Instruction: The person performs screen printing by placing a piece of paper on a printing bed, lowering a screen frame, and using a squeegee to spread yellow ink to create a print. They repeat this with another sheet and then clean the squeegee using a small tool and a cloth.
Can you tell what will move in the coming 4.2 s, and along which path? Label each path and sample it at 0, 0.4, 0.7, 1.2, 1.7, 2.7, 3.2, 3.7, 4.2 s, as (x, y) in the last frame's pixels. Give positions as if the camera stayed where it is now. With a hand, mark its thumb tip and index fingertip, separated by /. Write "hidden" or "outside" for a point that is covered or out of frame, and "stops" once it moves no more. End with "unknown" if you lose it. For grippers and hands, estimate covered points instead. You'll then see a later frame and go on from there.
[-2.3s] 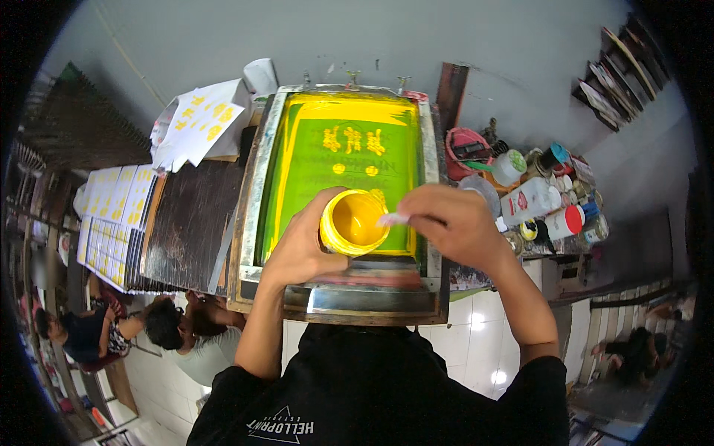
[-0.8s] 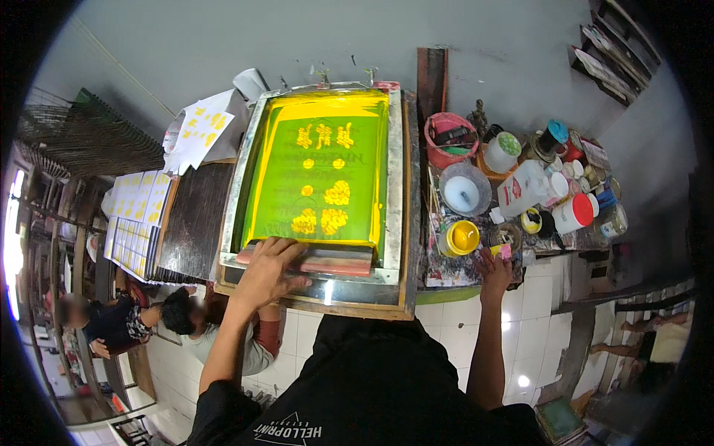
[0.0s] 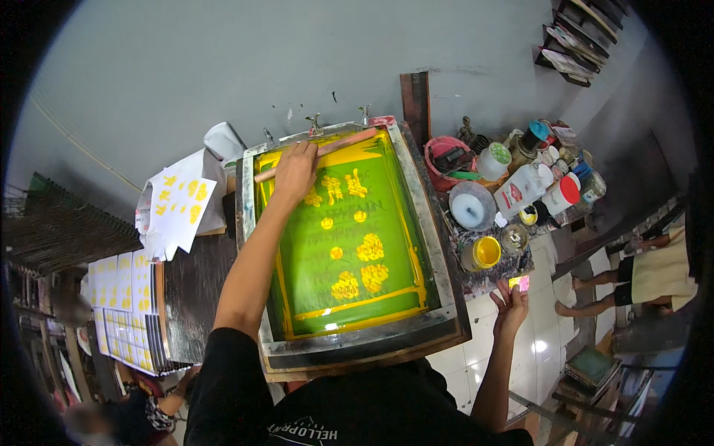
wooden-handled squeegee: (317, 153) (330, 141) (331, 150) (344, 204) (360, 293) (364, 316) (360, 295) (362, 295) (371, 261)
small pink scraper card: (519, 284) (523, 292) (523, 275) (520, 261) (519, 254) (542, 280) (551, 302) (543, 295) (460, 291)
left hand: (316, 160)/(314, 155) (354, 142)/(332, 138) (359, 153)/(333, 147) (373, 212)/(345, 206) (389, 297)/(361, 298) (394, 318)/(360, 322) (390, 292)/(351, 293) (390, 289)/(351, 294) (365, 245)/(363, 262)
right hand: (518, 287)/(515, 287) (523, 293)/(519, 293) (523, 278)/(519, 275) (520, 265)/(516, 259) (520, 257)/(515, 251) (541, 284)/(535, 277) (549, 306)/(544, 298) (541, 299)/(537, 292) (462, 300)/(459, 293)

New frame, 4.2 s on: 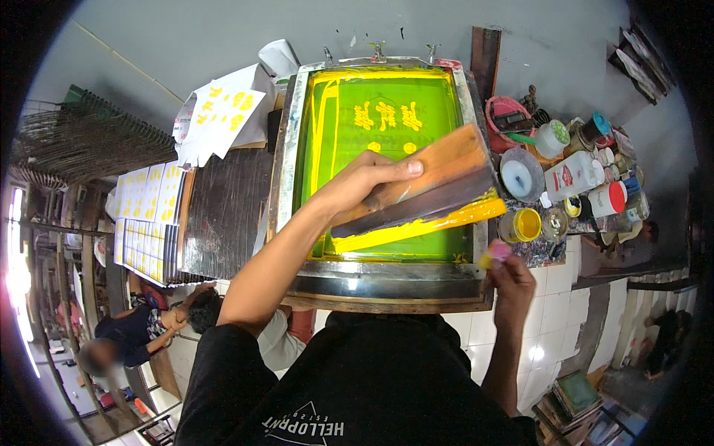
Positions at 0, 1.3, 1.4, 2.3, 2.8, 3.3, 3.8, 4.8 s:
wooden-handled squeegee: (415, 190) (565, 160) (560, 162) (555, 176) (562, 179) (559, 180) (551, 183) (550, 185)
small pink scraper card: (495, 253) (539, 234) (541, 233) (518, 238) (523, 246) (537, 232) (604, 218) (608, 205)
left hand: (413, 169)/(405, 191) (547, 164)/(552, 162) (542, 165)/(548, 163) (534, 187)/(541, 171) (539, 189)/(544, 179) (536, 193)/(545, 176) (529, 197)/(538, 182) (528, 201)/(538, 184)
right hand: (495, 263)/(494, 255) (539, 243)/(541, 245) (540, 241)/(542, 244) (525, 247)/(524, 238) (532, 249)/(528, 242) (542, 239)/(542, 235) (606, 229)/(610, 222) (613, 210)/(618, 204)

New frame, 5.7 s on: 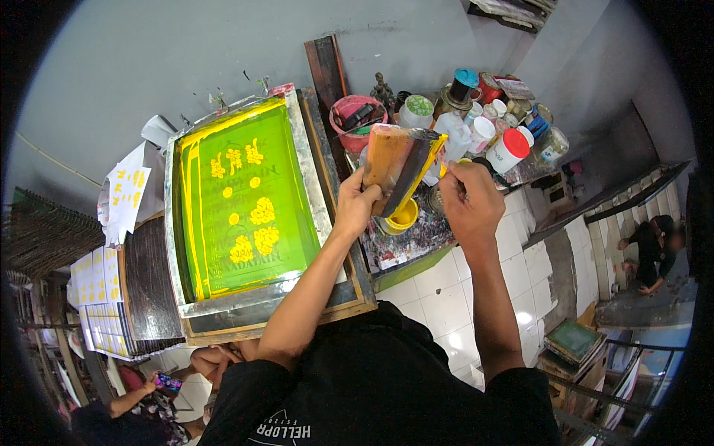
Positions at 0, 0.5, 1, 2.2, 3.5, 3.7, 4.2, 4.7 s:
wooden-handled squeegee: (399, 167) (400, 169) (395, 162) (386, 157) (417, 161) (409, 158) (399, 159) (400, 159)
small pink scraper card: (442, 168) (429, 184) (413, 201) (407, 208) (416, 213) (437, 195) (451, 145) (441, 150)
right hand: (449, 174)/(452, 165) (432, 196)/(434, 189) (418, 208)/(416, 203) (415, 224)/(416, 219) (429, 219)/(424, 211) (445, 202)/(441, 192) (470, 161)/(462, 145) (455, 163)/(449, 150)

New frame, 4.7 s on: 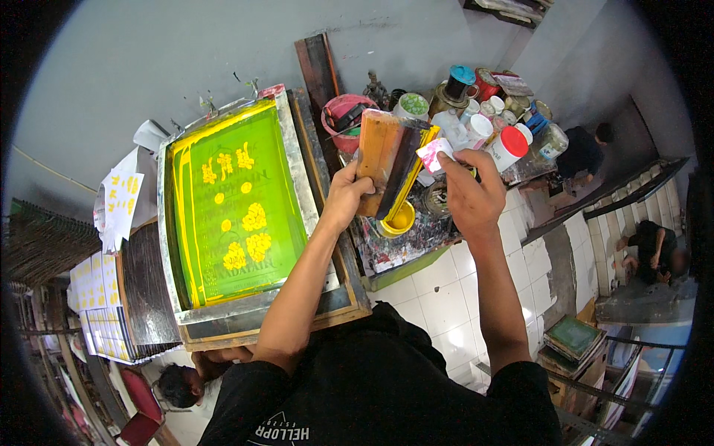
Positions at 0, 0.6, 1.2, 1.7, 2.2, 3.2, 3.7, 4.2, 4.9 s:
wooden-handled squeegee: (393, 162) (393, 161) (372, 154) (384, 157) (410, 163) (370, 251) (371, 253) (367, 257) (350, 256)
small pink scraper card: (434, 154) (410, 199) (397, 219) (397, 225) (403, 232) (420, 224) (407, 233) (403, 215) (419, 206)
left hand: (370, 186)/(379, 170) (370, 185)/(379, 173) (361, 178)/(367, 163) (366, 180)/(373, 164) (378, 185)/(386, 169) (365, 232)/(373, 226) (365, 236)/(371, 229) (364, 237)/(372, 232) (358, 240)/(363, 229)
right hand: (449, 167)/(443, 155) (420, 209)/(417, 202) (405, 226)/(402, 220) (408, 232)/(404, 226) (416, 237)/(410, 233) (430, 232)/(429, 225) (417, 237)/(416, 232) (411, 214)/(413, 214) (426, 207)/(429, 207)

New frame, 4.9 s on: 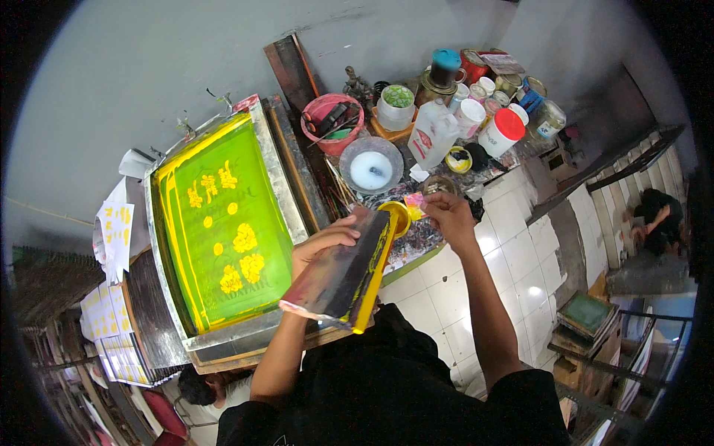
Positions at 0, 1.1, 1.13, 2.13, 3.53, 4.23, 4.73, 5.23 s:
wooden-handled squeegee: (344, 272) (345, 251) (346, 251) (349, 277) (340, 238) (342, 260) (344, 259) (344, 252)
small pink scraper card: (414, 205) (400, 234) (401, 235) (404, 207) (398, 232) (410, 205) (398, 217) (395, 241)
left hand: (350, 254)/(354, 243) (349, 236)/(355, 228) (349, 236)/(356, 228) (353, 252)/(358, 242) (352, 228)/(355, 216) (349, 237)/(353, 230) (352, 235)/(355, 227) (353, 232)/(356, 224)
right hand: (421, 206)/(425, 205) (419, 243)/(414, 239) (421, 244)/(415, 239) (410, 210)/(411, 214) (417, 240)/(413, 235) (415, 209)/(418, 212) (403, 221)/(408, 224) (401, 245)/(406, 245)

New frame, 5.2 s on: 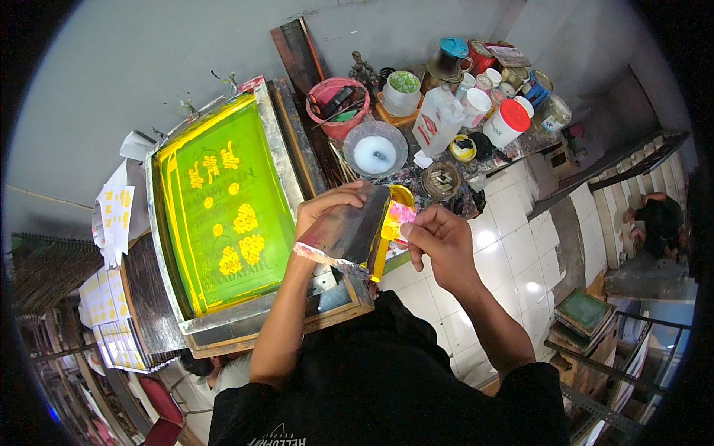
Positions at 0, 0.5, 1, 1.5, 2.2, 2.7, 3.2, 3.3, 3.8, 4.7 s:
wooden-handled squeegee: (346, 233) (334, 211) (346, 215) (349, 242) (351, 228) (344, 225) (337, 228) (336, 227) (330, 214) (379, 163)
small pink scraper card: (398, 223) (413, 198) (404, 222) (417, 195) (401, 244) (410, 215) (393, 220) (391, 224) (406, 217) (405, 223)
left hand: (356, 213)/(359, 206) (349, 208)/(353, 197) (359, 211)/(360, 196) (356, 217)/(360, 208) (359, 211)/(362, 201) (352, 209)/(359, 200) (348, 208)/(357, 201) (348, 208)/(357, 201) (347, 207)/(352, 192) (360, 191)/(364, 179)
right hand: (405, 227)/(410, 228) (418, 204)/(421, 204) (421, 233)/(415, 227) (423, 203)/(426, 206) (408, 250)/(420, 251) (418, 219)/(420, 221) (400, 222)/(402, 222) (399, 224)/(401, 225) (417, 221)/(420, 224) (423, 230)/(415, 224)

